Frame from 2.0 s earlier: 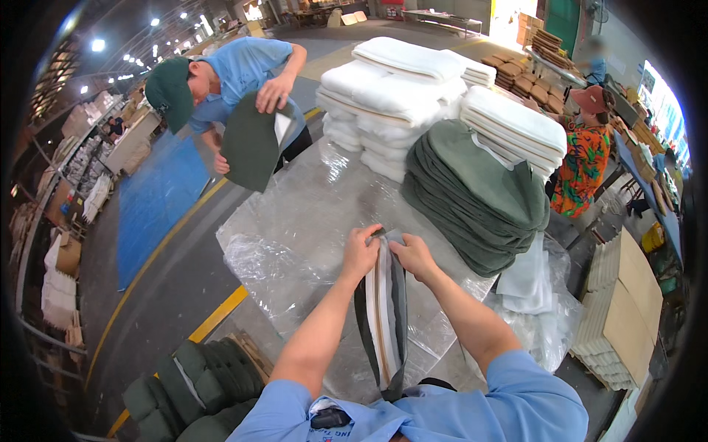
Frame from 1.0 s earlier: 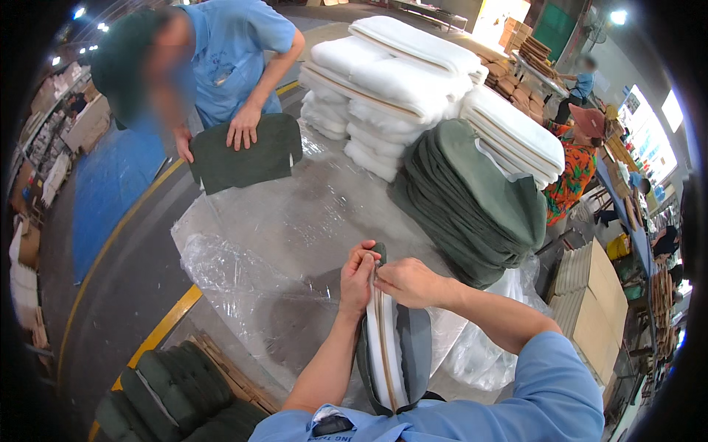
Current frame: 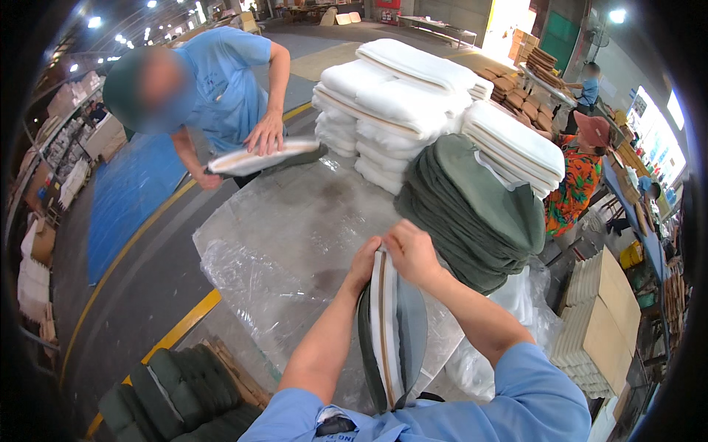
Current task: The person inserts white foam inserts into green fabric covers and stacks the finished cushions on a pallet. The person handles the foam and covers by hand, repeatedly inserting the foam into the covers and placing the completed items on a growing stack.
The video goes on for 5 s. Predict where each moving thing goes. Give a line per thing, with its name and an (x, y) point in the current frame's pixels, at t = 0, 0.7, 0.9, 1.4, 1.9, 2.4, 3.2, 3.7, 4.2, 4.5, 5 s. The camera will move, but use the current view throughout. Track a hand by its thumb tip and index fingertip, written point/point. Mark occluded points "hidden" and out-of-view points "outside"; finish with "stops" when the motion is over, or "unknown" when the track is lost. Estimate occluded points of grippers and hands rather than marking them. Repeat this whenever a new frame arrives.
green fabric cushion cover with foam insert: (391, 329) (393, 327) (389, 325) (388, 327) (384, 325) (377, 325) (385, 338) (382, 334) (380, 331) stops
left hand: (377, 236)/(388, 239) (384, 237)/(397, 238) (376, 236)/(388, 238) (375, 232)/(389, 237) (375, 237)/(387, 241) (350, 235)/(360, 234) (271, 306)/(268, 305) (260, 326)/(258, 323) (220, 319)/(214, 309) (316, 265)/(311, 247) (385, 249)/(391, 246)
right hand: (388, 239)/(392, 241) (390, 235)/(388, 231) (388, 223)/(384, 222) (402, 257)/(404, 255) (397, 214)/(395, 213) (359, 230)/(359, 230) (352, 298)/(336, 255) (349, 292)/(342, 259) (341, 302)/(328, 282) (403, 249)/(414, 233) (382, 268)/(395, 276)

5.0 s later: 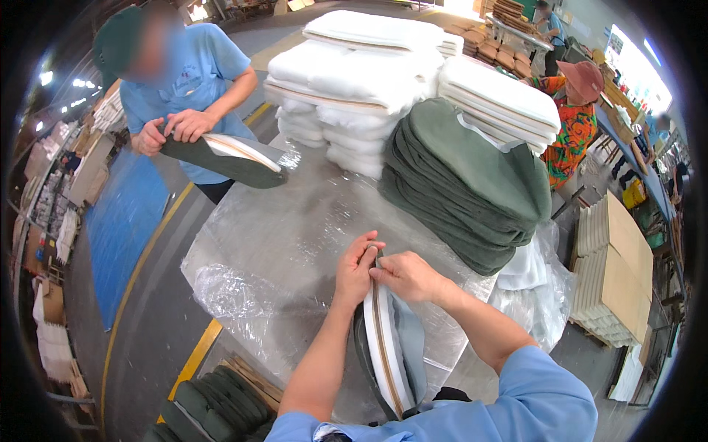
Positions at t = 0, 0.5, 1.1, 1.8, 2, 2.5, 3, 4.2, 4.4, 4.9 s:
green fabric cushion cover with foam insert: (388, 337) (391, 344) (378, 348) (357, 355) (350, 386) (400, 409) (414, 417) (400, 399) stops
left hand: (374, 249)/(381, 244) (358, 266)/(371, 273) (340, 271)/(353, 275) (317, 407)/(311, 394) (283, 428)/(291, 417) outside/(325, 439) (347, 437)/(340, 439) (371, 378)/(360, 374) (349, 378)/(342, 380) (348, 375)/(343, 381)
right hand: (373, 274)/(390, 279) (370, 303)/(381, 299) (344, 254)/(342, 259) (372, 257)/(386, 260) (384, 320)/(394, 302) (443, 367)/(456, 374) (441, 368)/(454, 367) (412, 341)/(411, 333) (403, 341)/(403, 336) (398, 332)/(401, 330)

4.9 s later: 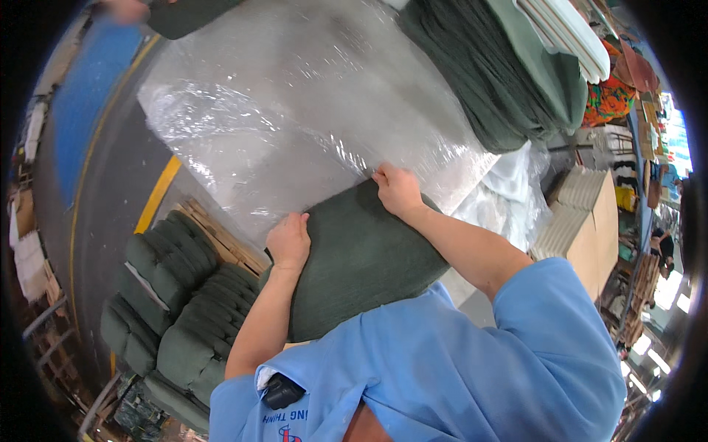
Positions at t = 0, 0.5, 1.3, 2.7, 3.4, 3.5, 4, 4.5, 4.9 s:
green fabric cushion cover with foam insert: (356, 256) (352, 248) (349, 251) (358, 257) (359, 258) (360, 260) (350, 259) (332, 246) (360, 255)
left hand: (307, 216)/(299, 224) (351, 288)/(347, 262) (283, 272)/(259, 262) (315, 243)/(309, 233) (301, 231)/(300, 240) (301, 232)/(300, 240) (318, 329)/(300, 302) (326, 282)/(299, 265) (276, 312)/(281, 297)
right hand: (375, 175)/(379, 174) (364, 291)/(355, 263) (426, 194)/(419, 190) (353, 219)/(337, 194) (339, 199)/(344, 195) (339, 200)/(343, 196) (407, 273)/(378, 237) (360, 256)/(352, 235) (439, 205)/(433, 197)

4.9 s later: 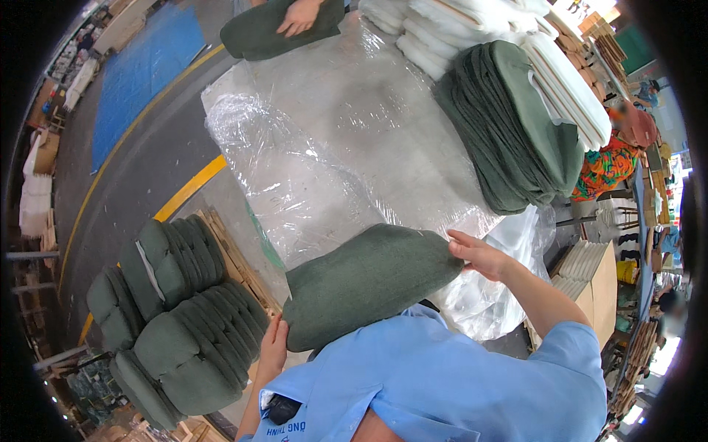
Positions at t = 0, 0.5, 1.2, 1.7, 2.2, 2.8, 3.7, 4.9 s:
green fabric cushion cover with foam insert: (371, 283) (372, 289) (355, 229) (337, 233) (350, 230) (334, 228) (334, 223) (341, 223)
left hand: (281, 319)/(287, 310) (289, 298)/(300, 307) (233, 194)/(245, 194) (273, 114)/(284, 108) (313, 109)/(322, 107) (296, 114)/(318, 110) (314, 98)/(330, 109) (333, 105)/(345, 116)
right hand: (446, 248)/(441, 245) (429, 237)/(433, 256) (476, 194)/(445, 199) (414, 267)/(392, 260) (326, 158)/(347, 129) (313, 130)/(307, 125) (318, 131)/(335, 129) (334, 103)/(336, 117)

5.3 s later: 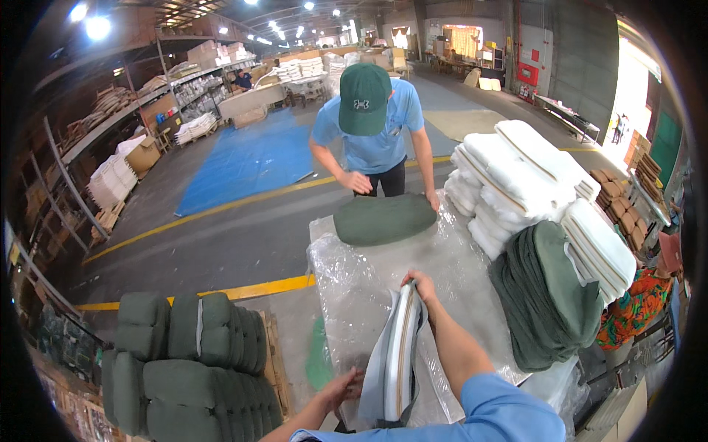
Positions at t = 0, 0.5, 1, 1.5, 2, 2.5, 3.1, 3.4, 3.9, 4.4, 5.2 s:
green fabric cushion cover with foam insert: (395, 356) (395, 348) (378, 352) (397, 333) (402, 363) (397, 370) (318, 376) (235, 368) (183, 392) (183, 392) hidden
left hand: (356, 364)/(365, 367) (343, 424)/(349, 409) (337, 414)/(334, 401) (304, 366)/(312, 360) (290, 387)/(317, 385) (292, 364)/(319, 369) (200, 367)/(209, 367) outside outside (161, 430)/(166, 431) (252, 425)/(259, 425)
right hand: (405, 271)/(398, 281) (404, 263)/(403, 271) (413, 267)/(413, 268) (476, 293)/(462, 297) (462, 354)/(461, 345) (404, 417)/(392, 373) (287, 411)/(287, 396) (189, 390)/(186, 376) (206, 404)/(212, 405) (318, 426)/(321, 430) outside

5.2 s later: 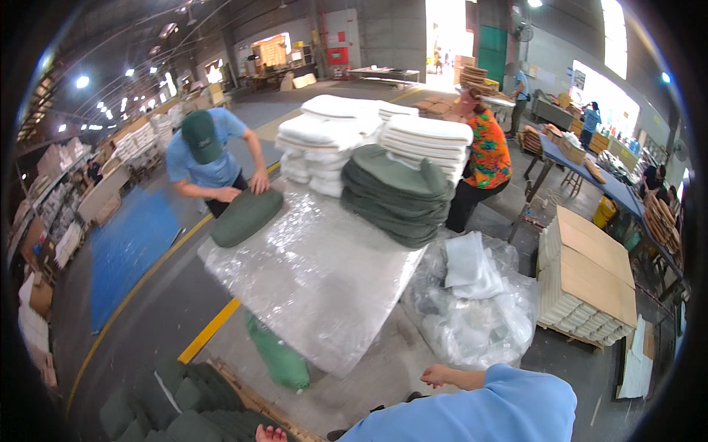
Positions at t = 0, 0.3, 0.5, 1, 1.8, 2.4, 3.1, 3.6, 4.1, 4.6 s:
white foam insert: (430, 127) (430, 127) (430, 127) (430, 127) (428, 134) (427, 131) (382, 180) (343, 282) (349, 285) (349, 287)
left hand: (258, 425)/(262, 421) (343, 360)/(345, 360) (355, 340)/(356, 340) (356, 258)/(359, 260) (358, 264)/(358, 268) (357, 257)/(357, 259) (297, 275)/(304, 278) (297, 332)/(300, 331) (311, 314)/(294, 315) (353, 293)/(337, 285)
right hand: (418, 380)/(421, 380) (489, 353)/(490, 358) (485, 357)/(486, 364) (477, 281)/(476, 285) (472, 138)/(470, 145) (462, 127)/(460, 131) (443, 162)/(437, 161) (392, 244)/(384, 245) (387, 260)/(383, 240) (360, 288)/(347, 276)

